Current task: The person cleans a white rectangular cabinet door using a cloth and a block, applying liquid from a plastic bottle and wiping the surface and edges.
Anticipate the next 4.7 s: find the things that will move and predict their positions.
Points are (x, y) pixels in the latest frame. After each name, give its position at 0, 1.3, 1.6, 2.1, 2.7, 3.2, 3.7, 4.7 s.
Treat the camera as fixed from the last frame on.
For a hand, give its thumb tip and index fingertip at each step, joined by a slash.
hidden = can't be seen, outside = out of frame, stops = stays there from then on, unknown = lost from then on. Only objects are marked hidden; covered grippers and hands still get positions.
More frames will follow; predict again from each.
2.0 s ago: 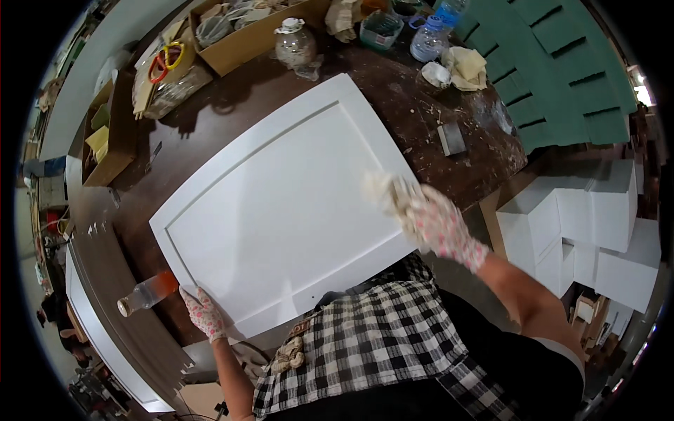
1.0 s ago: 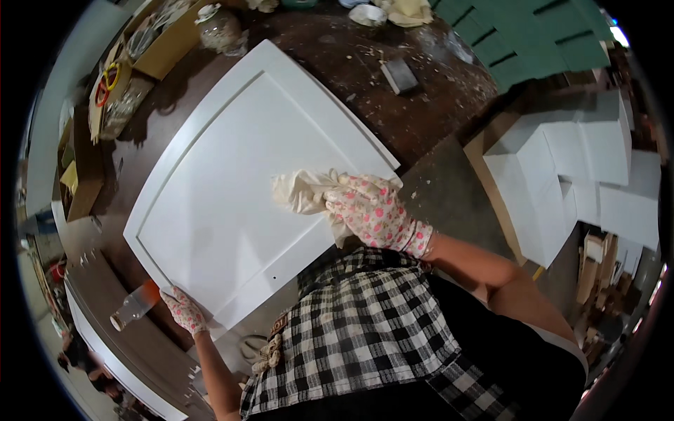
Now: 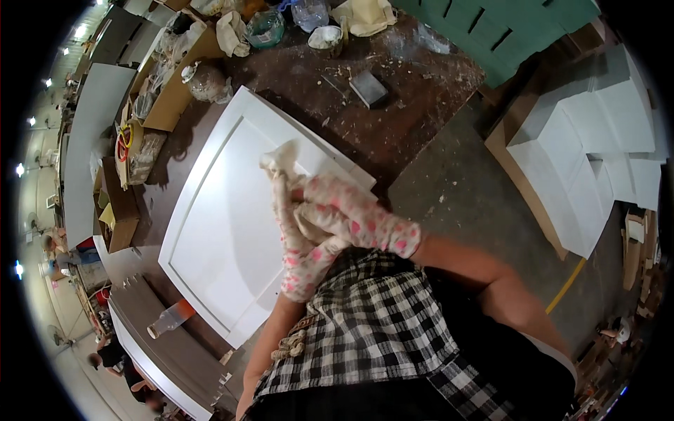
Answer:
white cabinet door: (247, 210) (225, 212) (229, 203) (232, 214) stops
off-white cloth: (289, 179) (313, 210) (321, 208) (327, 215) (321, 212) (299, 197) (295, 190) (297, 183)
gray sanding block: (369, 89) (277, 139) (246, 88) (241, 97) (297, 151) (362, 203) (384, 192) (360, 186)
left hand: (329, 231)/(272, 184) (345, 252)/(331, 225) (359, 252)/(342, 222) (344, 250)/(347, 233) (359, 254)/(340, 223) (338, 243)/(322, 209) (335, 232)/(316, 201) (340, 226)/(319, 196)
right hand: (317, 201)/(308, 179) (297, 153)/(272, 140) (251, 92)/(235, 85) (254, 109)/(233, 104) (324, 171)/(298, 160) (382, 222)/(357, 209) (409, 219)/(385, 202) (366, 203)/(355, 180)

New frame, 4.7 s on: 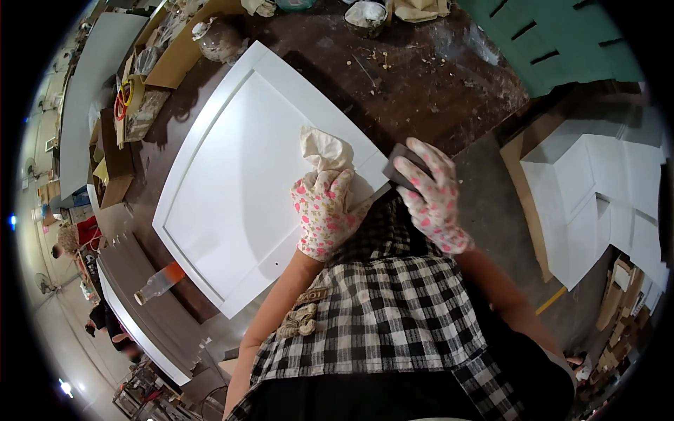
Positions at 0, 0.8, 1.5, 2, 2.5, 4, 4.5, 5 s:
white cabinet door: (251, 179) (254, 172) (249, 186) (266, 172) (233, 212) (220, 230) (223, 206) (239, 205)
off-white cloth: (326, 153) (332, 154) (326, 153) (216, 264) (185, 253) (247, 234) (259, 215) (276, 219)
gray sanding block: (404, 166) (266, 46) (399, 169) (323, 219) (246, 292) hidden (220, 292) (173, 231)
left hand: (367, 202)/(350, 169) (373, 206)/(359, 171) (342, 202)/(344, 176) (205, 255)/(193, 250) (210, 257)/(200, 251) (279, 262)/(277, 251) (297, 255)/(300, 244) (301, 255)/(297, 245)
right hand: (402, 183)/(399, 160) (260, 58)/(246, 41) (400, 184)/(399, 157) (330, 225)/(320, 219) (256, 295)/(237, 295) (237, 303)/(229, 308) (223, 288)/(215, 291) (181, 234)/(171, 232)

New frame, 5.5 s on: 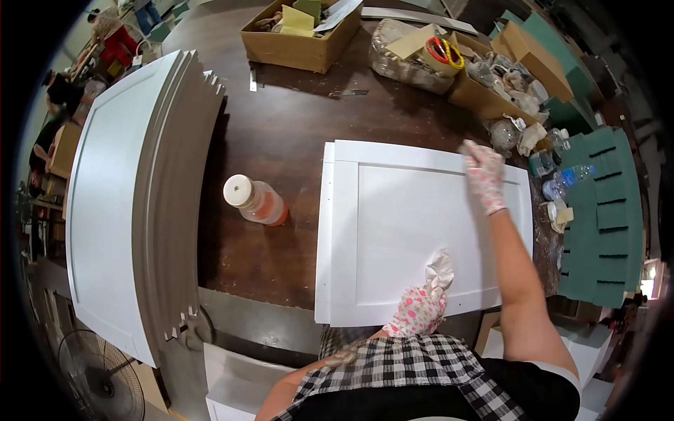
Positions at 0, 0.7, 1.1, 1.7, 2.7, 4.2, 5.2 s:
white cabinet door: (423, 232) (419, 232) (417, 235) (421, 236) (414, 234) (394, 219) (394, 214)
off-white cloth: (439, 273) (415, 275) (415, 275) (425, 273) (415, 268) (288, 227) (284, 227)
gray sanding block: (469, 151) (532, 174) (505, 179) (449, 168) (428, 160) (517, 274) (509, 279)
left hand: (436, 312)/(437, 301) (418, 323)/(424, 296) (418, 324)/(427, 300) (421, 312)/(430, 299) (409, 302)/(411, 284) (316, 219)/(297, 207) (320, 217)/(299, 203)
right hand: (469, 156)/(470, 144) (529, 175)/(531, 164) (502, 191)/(499, 174) (452, 180)/(440, 166) (434, 172)/(416, 160) (522, 286)/(517, 276) (514, 288)/(506, 281)

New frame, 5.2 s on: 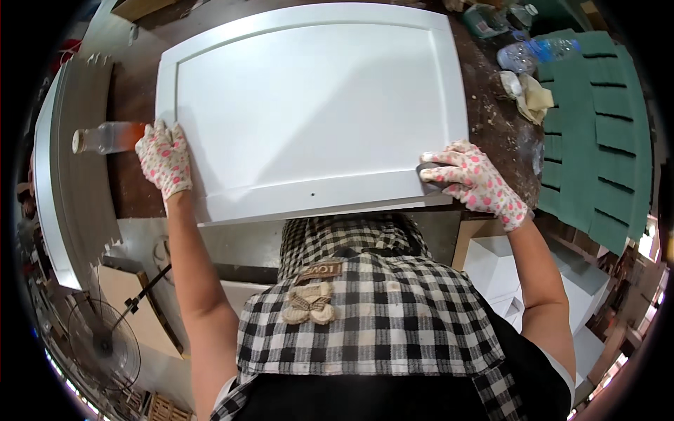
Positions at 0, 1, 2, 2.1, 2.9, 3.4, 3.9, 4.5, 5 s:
white cabinet door: (307, 103) (344, 93) (364, 89) (357, 92) (318, 105) (318, 105) (331, 103) (338, 101) (339, 104)
off-white cloth: (144, 147) (164, 126) (170, 114) (169, 114) (151, 121) (325, 176) (181, 212) (512, 170) (484, 159)
gray sanding block: (434, 174) (317, 179) (245, 191) (229, 193) (426, 183) (504, 183) stops
left hand: (174, 127)/(158, 121) (185, 125)/(180, 115) (193, 122)/(192, 108) (191, 121)/(189, 108) (160, 122)/(159, 104) (168, 158)/(159, 135) (174, 151)/(172, 128) (189, 132)/(186, 108) (384, 205)/(399, 165)
right hand: (446, 189)/(425, 175) (321, 196)/(292, 182) (251, 208)/(227, 194) (234, 211)/(213, 197) (494, 159)/(509, 137) (338, 204)/(330, 178) (194, 239)/(175, 237) (480, 191)/(495, 173) (489, 179)/(496, 167)

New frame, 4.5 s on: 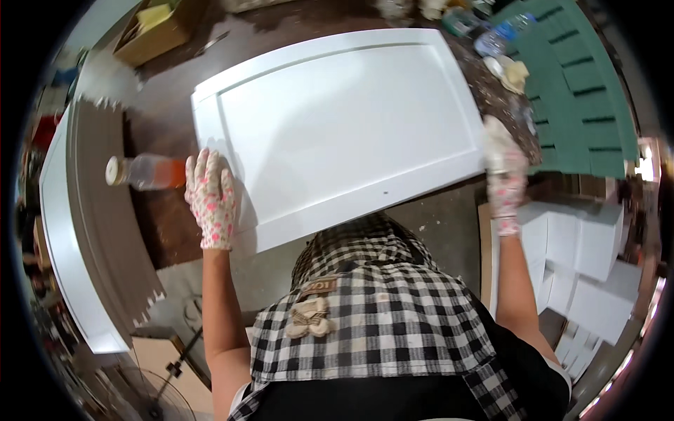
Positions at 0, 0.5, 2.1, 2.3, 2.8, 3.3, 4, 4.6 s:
white cabinet door: (339, 128) (345, 129) (195, 226) stops
off-white cloth: (496, 142) (472, 142) (367, 160) (312, 177) (243, 191) (310, 121) (271, 155) (213, 170)
plastic bottle of orange liquid: (147, 172) (147, 172) (147, 172) (147, 172) (147, 172) (170, 140) (169, 171) (154, 178)
left hand: (223, 176)/(216, 154) (406, 201)/(410, 165) (338, 230)/(322, 197) (296, 231)/(286, 189) (157, 222)/(138, 222) (180, 157)/(142, 145) (149, 187)/(149, 155) (183, 176)/(147, 182)
right hand: (477, 167)/(484, 150) (480, 156)/(483, 145) (379, 177)/(378, 159) (328, 192)/(325, 167) (273, 222)/(252, 212) (317, 107)/(309, 97) (269, 123)/(263, 118) (237, 166)/(224, 162)

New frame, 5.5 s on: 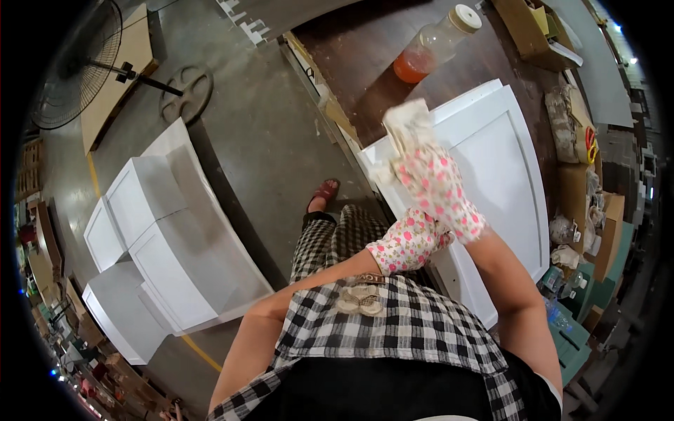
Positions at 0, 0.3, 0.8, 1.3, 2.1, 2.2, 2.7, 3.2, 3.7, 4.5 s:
white cabinet door: (479, 200) (482, 202) (477, 208) (474, 205) (478, 211) (478, 212) (481, 218) (504, 219) (484, 229) (468, 223)
off-white cloth: (406, 132) (399, 135) (435, 101) (440, 117) (494, 85) (493, 85) (504, 82) (546, 177) (550, 245) (444, 343)
left hand: (429, 256)/(446, 230) (442, 254)/(446, 229) (432, 252)/(449, 235) (435, 256)/(453, 232) (423, 267)/(435, 244) (420, 268)/(431, 246) (417, 271)/(424, 257) (463, 195)/(485, 167) (457, 107)/(472, 90) (455, 89)/(467, 73)
right hand: (401, 164)/(400, 151) (397, 167)/(398, 153) (425, 114)/(430, 103) (421, 135)/(427, 122) (477, 90)/(492, 87) (497, 95)/(514, 94) (494, 76)/(501, 84) (545, 175)/(539, 195) (549, 244)/(547, 245) (436, 349)/(438, 348)

